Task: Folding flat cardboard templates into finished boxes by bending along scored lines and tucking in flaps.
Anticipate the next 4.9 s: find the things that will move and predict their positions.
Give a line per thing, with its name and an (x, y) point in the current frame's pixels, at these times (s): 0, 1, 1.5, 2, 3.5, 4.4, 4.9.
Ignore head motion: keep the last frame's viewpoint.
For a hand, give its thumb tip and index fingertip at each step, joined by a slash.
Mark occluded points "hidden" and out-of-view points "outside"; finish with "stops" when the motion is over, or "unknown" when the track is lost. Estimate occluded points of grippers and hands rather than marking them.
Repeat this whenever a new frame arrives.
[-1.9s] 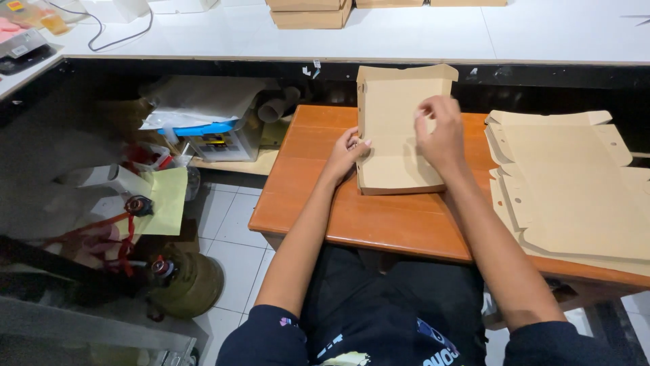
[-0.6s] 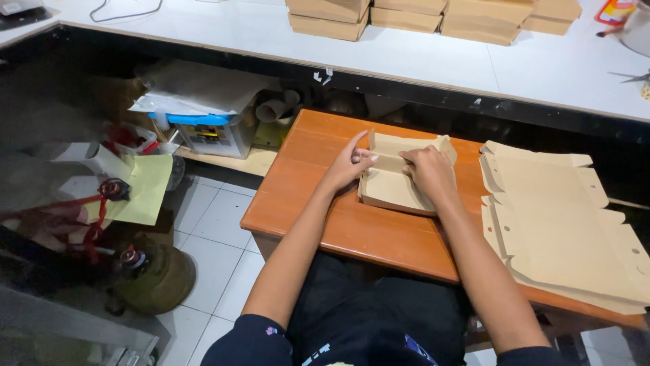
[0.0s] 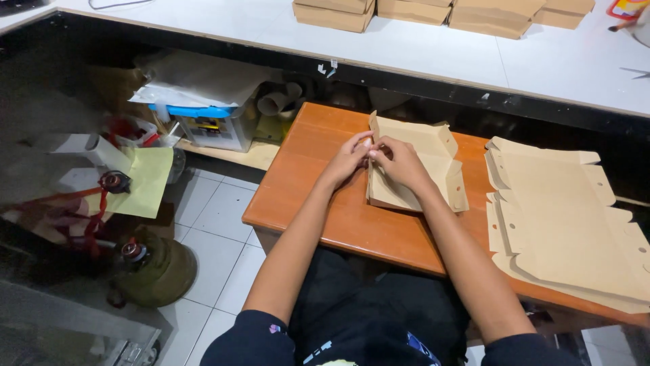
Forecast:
brown cardboard clamshell box: (416, 167) (419, 154) (420, 152) (420, 151) (423, 151) (389, 149) (363, 155)
left hand: (370, 144)/(374, 132) (375, 147)/(378, 150) (376, 147)/(378, 150) (376, 148)/(378, 149) (383, 157)/(381, 158) (346, 150)/(348, 141) (324, 140)/(330, 123)
right hand: (371, 154)/(371, 149) (390, 150)/(385, 143) (389, 151)/(386, 143) (391, 153)/(387, 145) (384, 158)/(382, 152) (416, 135)/(413, 131) (397, 156)/(403, 167)

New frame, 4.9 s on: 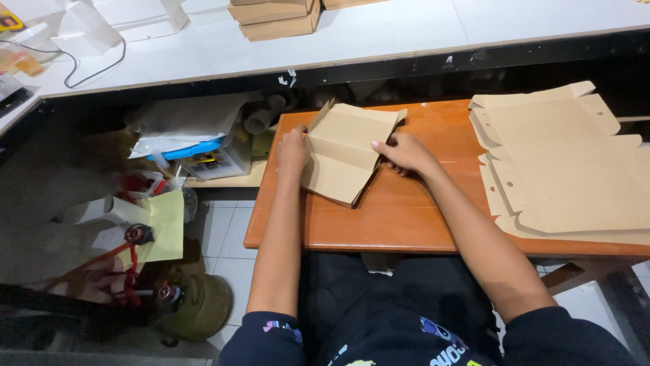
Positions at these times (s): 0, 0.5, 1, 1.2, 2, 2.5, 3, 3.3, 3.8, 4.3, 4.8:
brown cardboard clamshell box: (343, 153) (337, 144) (313, 151) (313, 151) (309, 148) (312, 151) (324, 146) (335, 155) (360, 140) (371, 140) (383, 137)
left hand: (303, 148)/(305, 130) (373, 154)/(370, 146) (343, 167)/(346, 159) (341, 168)/(345, 162) (338, 157)/(341, 151) (345, 162)/(349, 154) (361, 165)/(363, 153) (360, 157)/(366, 137) (316, 132)/(295, 114) (324, 141)/(309, 121) (339, 148)/(323, 124)
right hand: (374, 146)/(384, 154) (373, 142)/(373, 144) (338, 180)/(344, 160) (341, 178)/(346, 162) (352, 159)/(351, 152) (347, 159)/(351, 150) (356, 151)/(359, 154) (367, 152)/(370, 156) (396, 141)/(395, 142) (411, 118)/(421, 87) (320, 97)/(327, 104)

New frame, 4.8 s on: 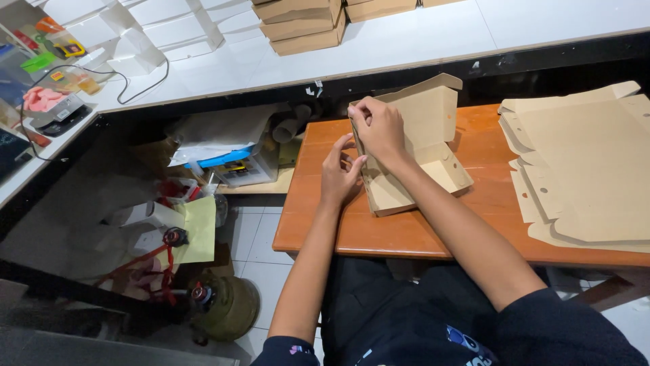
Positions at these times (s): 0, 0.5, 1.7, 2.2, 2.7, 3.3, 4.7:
left hand: (366, 157)/(350, 133) (352, 144)/(346, 130) (354, 137)/(356, 138) (360, 139)/(360, 139) (367, 140)/(361, 142) (367, 139)/(364, 138) (380, 141)/(376, 124)
right hand: (347, 109)/(355, 114) (355, 135)/(357, 137) (366, 135)/(361, 135) (366, 135)/(366, 133) (366, 133)/(367, 133) (368, 128)/(368, 130) (368, 126)/(368, 132)

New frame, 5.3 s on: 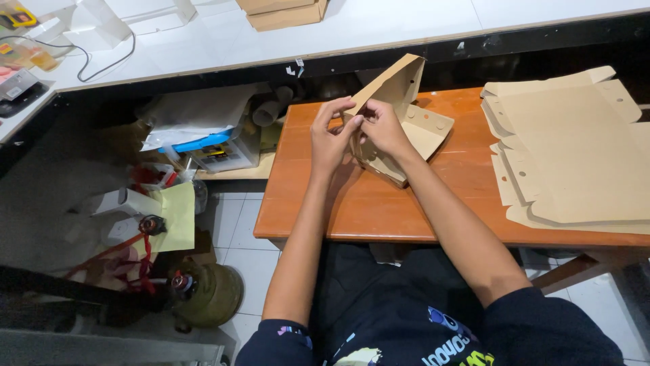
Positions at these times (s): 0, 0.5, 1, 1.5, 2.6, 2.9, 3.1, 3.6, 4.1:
brown cardboard clamshell box: (399, 122) (373, 153) (373, 145) (355, 147) (340, 151) (336, 151) (336, 152) (337, 153) (344, 151)
left hand: (361, 117)/(354, 103) (316, 120)/(321, 88) (360, 117)/(355, 99) (395, 102)/(394, 99) (378, 121)/(380, 112) (377, 124)/(379, 117) (377, 125)/(379, 119) (378, 128)/(381, 118) (382, 137)/(385, 115)
right hand: (348, 114)/(352, 115) (399, 104)/(442, 53) (412, 110)/(416, 95) (394, 126)/(398, 105) (390, 113)/(386, 118) (385, 120)/(385, 123) (383, 123)/(384, 124) (382, 126)/(388, 97) (382, 125)/(389, 100)

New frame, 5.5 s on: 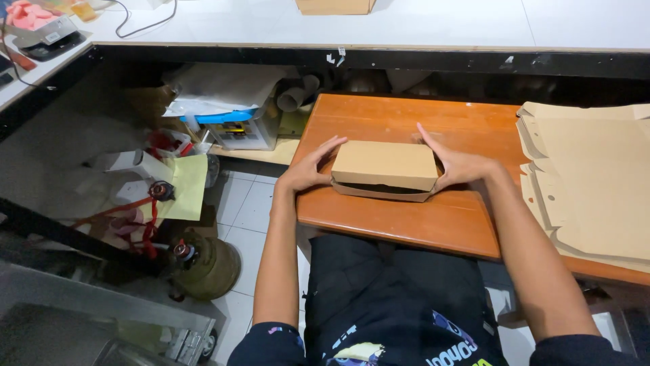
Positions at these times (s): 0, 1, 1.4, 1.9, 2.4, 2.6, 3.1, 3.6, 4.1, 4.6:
brown cardboard clamshell box: (384, 170) (414, 136) (421, 132) (418, 124) (418, 117) (418, 117) (418, 117) (423, 118) (408, 115) (422, 126)
left hand: (341, 185)/(348, 141) (382, 145)/(383, 118) (384, 147)/(382, 125) (381, 137)/(380, 120) (390, 143)/(386, 122) (390, 145)/(387, 125) (386, 141)/(382, 124) (389, 142)/(385, 122) (390, 137)/(380, 117) (406, 151)/(391, 135)
right hand: (424, 201)/(417, 129) (439, 121)/(443, 107) (391, 152)/(398, 134) (403, 141)/(398, 136) (405, 136)/(396, 133) (397, 134)/(394, 134) (398, 132)/(399, 134) (396, 131)/(399, 129) (446, 111)/(449, 95) (443, 105)/(450, 90)

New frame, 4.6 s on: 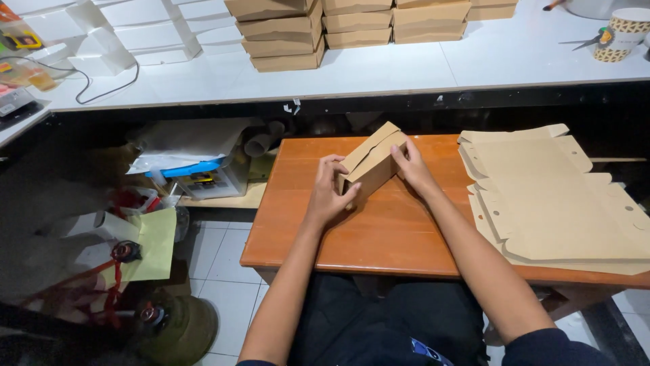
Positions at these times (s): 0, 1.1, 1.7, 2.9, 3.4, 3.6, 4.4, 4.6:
brown cardboard clamshell box: (373, 163) (363, 158) (359, 166) (363, 146) (379, 126) (374, 115) (371, 52) (359, 48)
left hand: (361, 187)/(345, 174) (348, 175)/(325, 146) (340, 187)/(323, 149) (328, 177)/(318, 153) (316, 140)/(336, 103) (326, 119)/(332, 104) (357, 189)/(363, 183) (359, 186)/(363, 186)
right hand: (388, 143)/(394, 129) (388, 154)/(390, 129) (382, 174)/(381, 137) (404, 160)/(394, 137) (417, 131)/(415, 100) (404, 121)/(406, 89) (398, 66)/(387, 57) (385, 61)/(375, 54)

